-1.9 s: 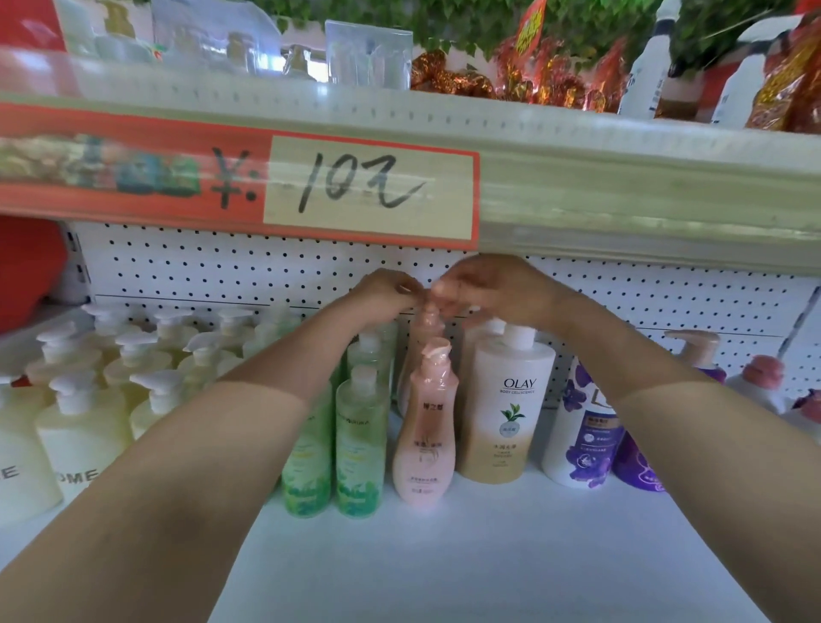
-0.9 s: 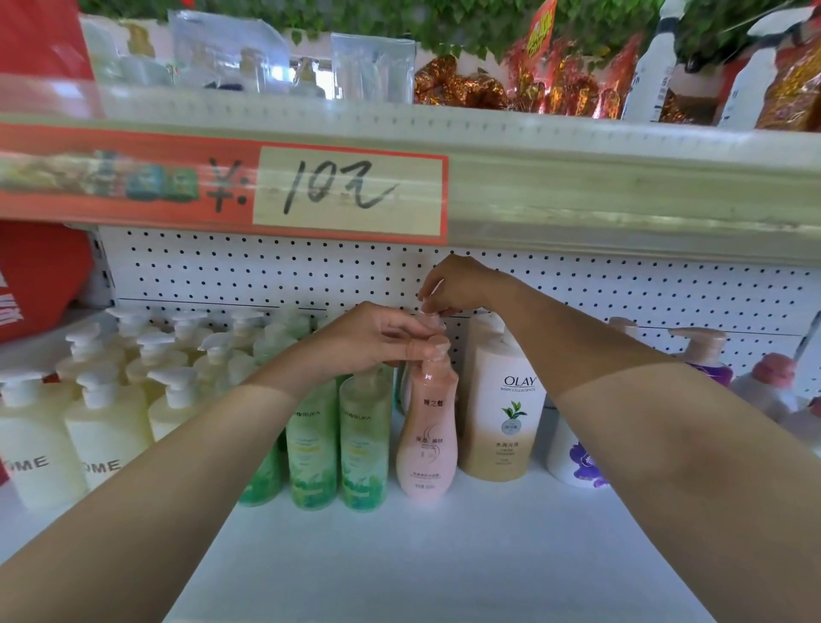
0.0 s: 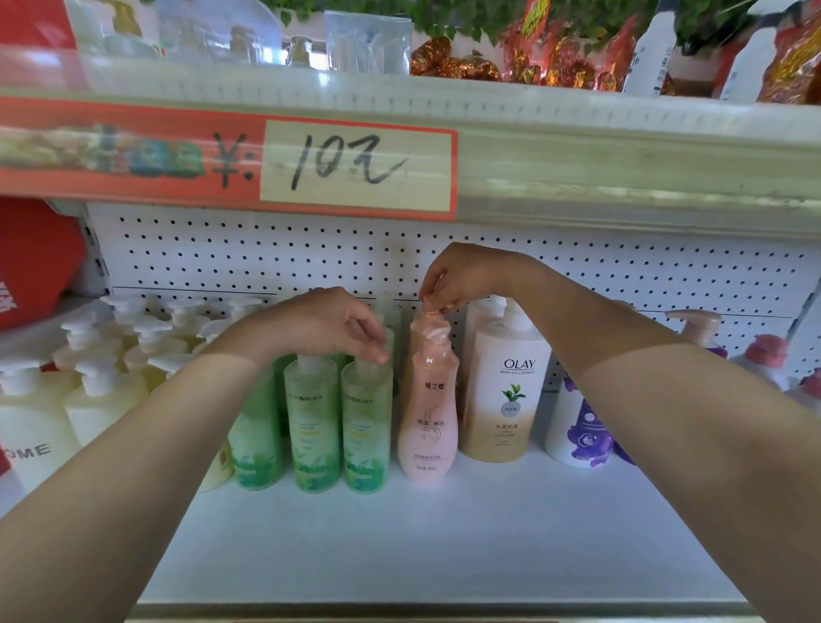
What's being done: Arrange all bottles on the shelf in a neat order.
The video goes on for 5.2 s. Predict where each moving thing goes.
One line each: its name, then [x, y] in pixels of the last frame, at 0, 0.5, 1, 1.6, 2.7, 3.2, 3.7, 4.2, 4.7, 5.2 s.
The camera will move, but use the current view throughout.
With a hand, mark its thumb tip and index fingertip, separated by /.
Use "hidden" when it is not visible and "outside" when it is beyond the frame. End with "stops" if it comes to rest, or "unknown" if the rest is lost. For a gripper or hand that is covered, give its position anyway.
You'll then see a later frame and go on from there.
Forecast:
pink curved pump bottle: [428, 411] [426, 417] [425, 418] [425, 423] [441, 423] stops
white and gold Olay pump bottle: [505, 387] [505, 387] [505, 387] [505, 387] [507, 385] [513, 412] [511, 412] [511, 421] stops
white Olay pump bottle: [476, 328] [476, 328] [476, 328] [476, 328] [476, 328] [476, 328] [476, 328] [496, 314] [486, 318] [489, 320]
left hand: [389, 361]/[388, 342] [386, 385]/[382, 361] [387, 384]/[377, 364] [387, 383]/[368, 367] [470, 351]/[453, 323] [463, 368]/[453, 326] [487, 367]/[462, 312] [516, 366]/[503, 343] stops
right hand: [425, 309]/[424, 303] [423, 343]/[413, 332] [428, 363]/[423, 348] [430, 361]/[413, 344] [509, 323]/[530, 306] [516, 333]/[524, 325] [513, 335]/[521, 321] [505, 269]/[509, 268] [496, 291]/[498, 275] [491, 297]/[490, 282]

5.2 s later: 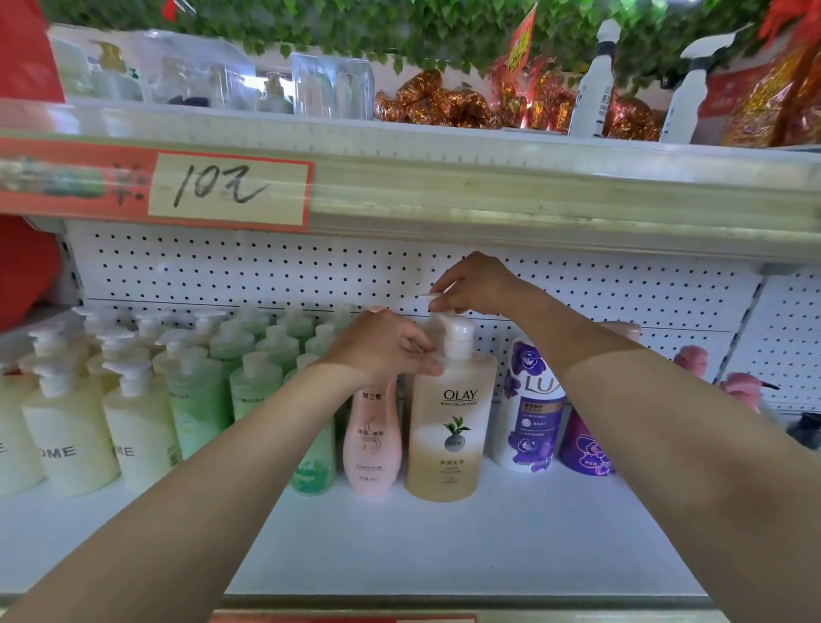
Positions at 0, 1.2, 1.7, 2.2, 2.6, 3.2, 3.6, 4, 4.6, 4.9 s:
white and purple Lux bottle: [529, 406] [529, 406] [529, 406] [529, 406] [529, 406] [535, 403] [542, 409] [543, 422] [558, 424] [558, 424]
magenta Lux pump bottle: [586, 443] [586, 443] [586, 443] [586, 443] [586, 443] [586, 443] [586, 443] [586, 443] [586, 443] [602, 408]
left hand: [444, 373]/[435, 350] [448, 373]/[434, 358] [448, 361]/[437, 348] [585, 332]/[526, 289] [553, 362]/[516, 336] [484, 377]/[472, 355] [477, 370]/[466, 356] [477, 374]/[465, 359] [549, 355]/[518, 315] [575, 369]/[540, 319]
right hand: [432, 309]/[434, 295] [432, 299]/[437, 288] [499, 291]/[514, 271] [623, 312]/[623, 288] [628, 324]/[614, 303] [537, 330]/[536, 314] [541, 335]/[543, 325] [537, 343]/[539, 332] [614, 298]/[610, 276] [613, 333]/[606, 313]

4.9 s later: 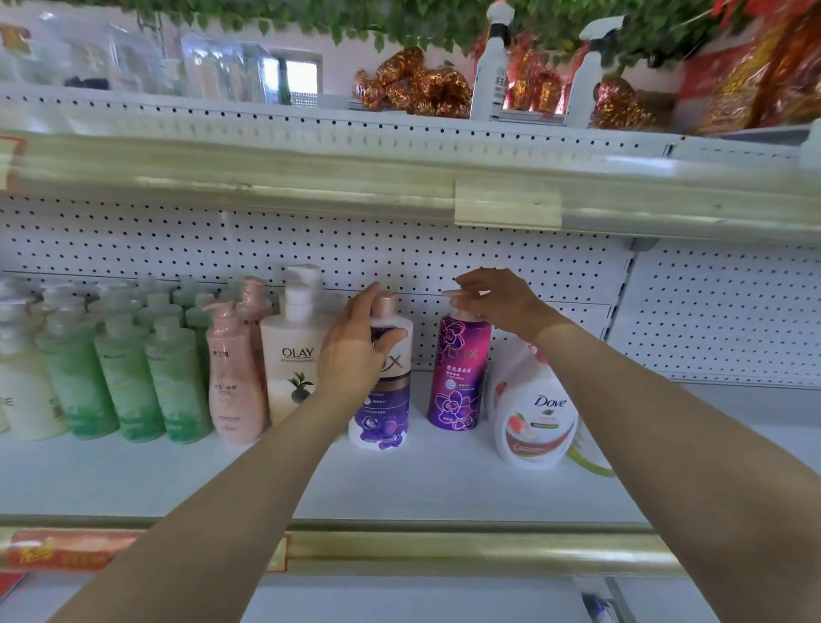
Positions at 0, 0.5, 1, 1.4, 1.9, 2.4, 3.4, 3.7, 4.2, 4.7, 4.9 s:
magenta Lux pump bottle: [459, 370] [452, 383] [449, 386] [447, 385] [473, 389] stops
white Dove bottle with pink pump: [536, 414] [536, 414] [536, 414] [536, 414] [536, 414] [533, 410] [520, 401] stops
left hand: [400, 330]/[375, 286] [393, 333]/[381, 294] [395, 333]/[383, 295] [395, 333]/[381, 293] [473, 360]/[421, 309] [510, 378]/[479, 341] [485, 381]/[466, 333] [484, 383]/[466, 332] [485, 384]/[466, 331] [528, 387]/[503, 336] [565, 403]/[515, 369]
right hand: [449, 299]/[454, 283] [451, 308]/[447, 298] [447, 312]/[443, 299] [447, 316]/[446, 298] [552, 352]/[546, 325] [547, 397]/[551, 344] [528, 401]/[529, 351] [522, 396]/[523, 344] [527, 400]/[522, 351] [584, 352]/[586, 305] [622, 392]/[633, 338]

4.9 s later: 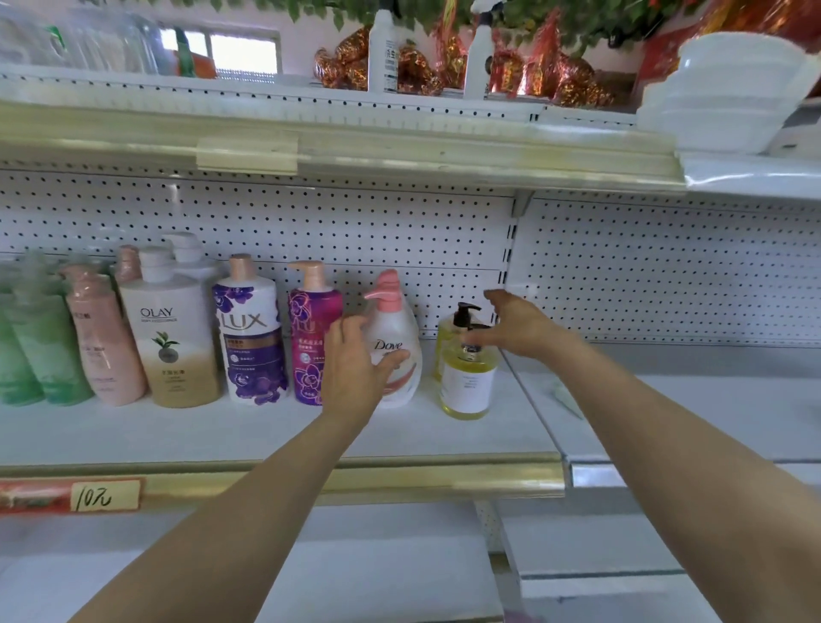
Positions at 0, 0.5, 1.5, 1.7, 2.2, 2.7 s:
yellow bottle with black pump: [468, 379] [466, 378] [453, 372] stops
right hand: [457, 339]/[485, 293] [462, 383]/[475, 339] [448, 374]/[460, 329] [447, 368]/[457, 330] [449, 370]/[464, 329] [446, 370]/[457, 333]

